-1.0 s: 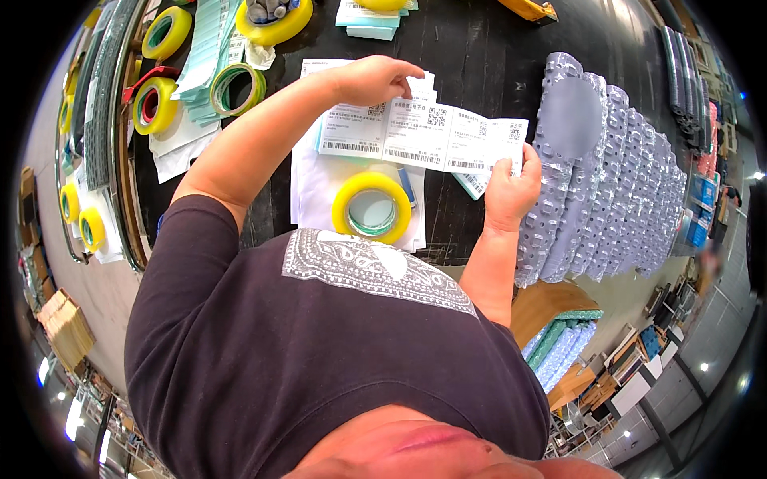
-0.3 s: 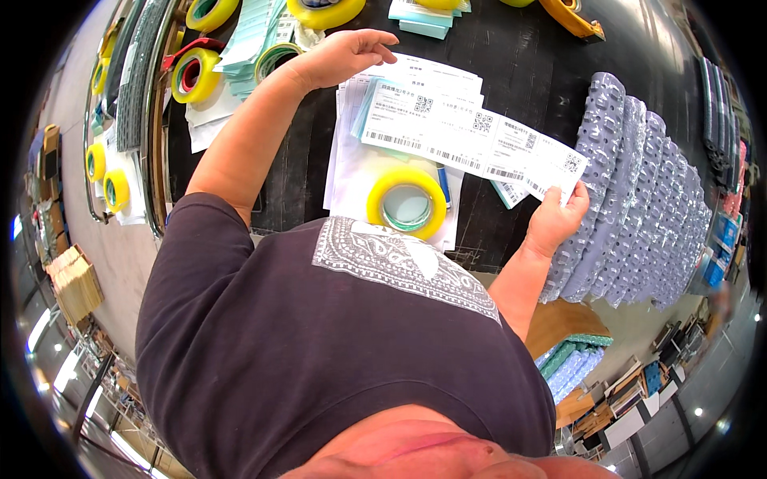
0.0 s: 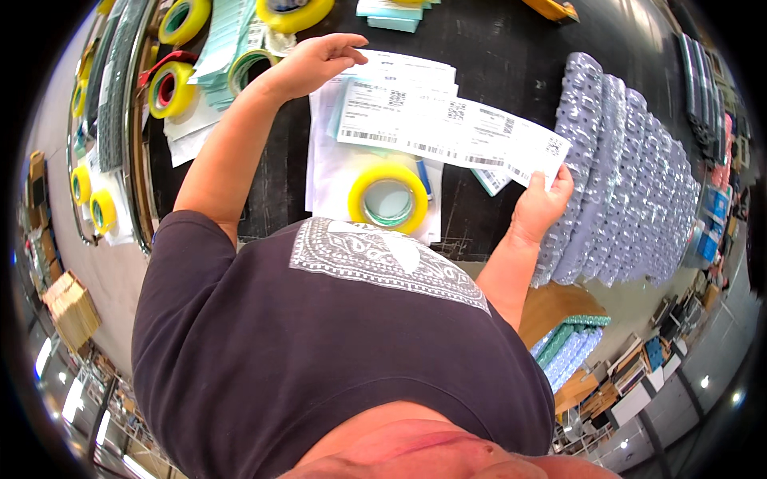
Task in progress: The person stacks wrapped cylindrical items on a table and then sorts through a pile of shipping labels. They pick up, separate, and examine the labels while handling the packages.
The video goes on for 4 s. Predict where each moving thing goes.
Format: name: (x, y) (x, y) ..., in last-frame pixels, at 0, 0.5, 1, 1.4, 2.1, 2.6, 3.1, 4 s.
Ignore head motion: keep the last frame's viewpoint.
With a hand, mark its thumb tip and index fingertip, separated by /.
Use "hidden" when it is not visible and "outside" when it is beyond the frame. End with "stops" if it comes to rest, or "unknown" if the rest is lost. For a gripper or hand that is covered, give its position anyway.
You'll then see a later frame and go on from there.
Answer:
strip of white shipping labels: (461, 128) (459, 128) (462, 132) (466, 135) (470, 134) (473, 137) (444, 137) (447, 159)
left hand: (348, 60)/(363, 44) (352, 58)/(366, 41) (368, 63)/(383, 46) (423, 96)/(440, 69) (420, 97)/(431, 84) (415, 96)/(427, 82) (439, 114)/(444, 101) (441, 120)/(440, 118)
right hand: (541, 169)/(553, 162) (542, 172)/(555, 165) (542, 169)/(555, 165) (542, 171)/(552, 162) (535, 169)/(542, 154) (540, 173)/(543, 153) (522, 153)/(512, 141) (459, 122)/(453, 123)

